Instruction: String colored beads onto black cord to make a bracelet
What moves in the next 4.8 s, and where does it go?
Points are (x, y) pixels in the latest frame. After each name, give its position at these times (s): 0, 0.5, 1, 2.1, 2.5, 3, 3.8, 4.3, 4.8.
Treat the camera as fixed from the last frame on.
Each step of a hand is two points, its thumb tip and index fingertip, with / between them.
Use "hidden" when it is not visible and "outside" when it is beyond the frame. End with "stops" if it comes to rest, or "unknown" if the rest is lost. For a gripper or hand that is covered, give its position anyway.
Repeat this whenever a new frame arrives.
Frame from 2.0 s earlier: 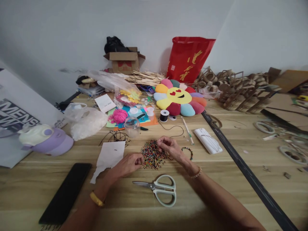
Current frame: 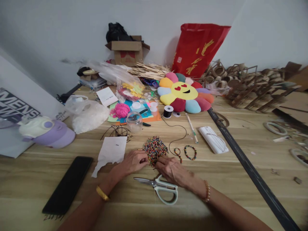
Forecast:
left hand: (147, 161)/(144, 165) (147, 161)/(145, 162) (148, 166)/(148, 168) (147, 161)/(149, 163) (147, 160)/(150, 161) (149, 160)/(150, 162) (151, 160)/(149, 158) stops
right hand: (159, 168)/(158, 170) (156, 160)/(157, 164) (157, 161)/(157, 164) (160, 153)/(157, 154) (159, 154)/(157, 154) (158, 158)/(156, 159) (159, 159)/(157, 160) (158, 160)/(157, 163) (157, 161)/(156, 163)

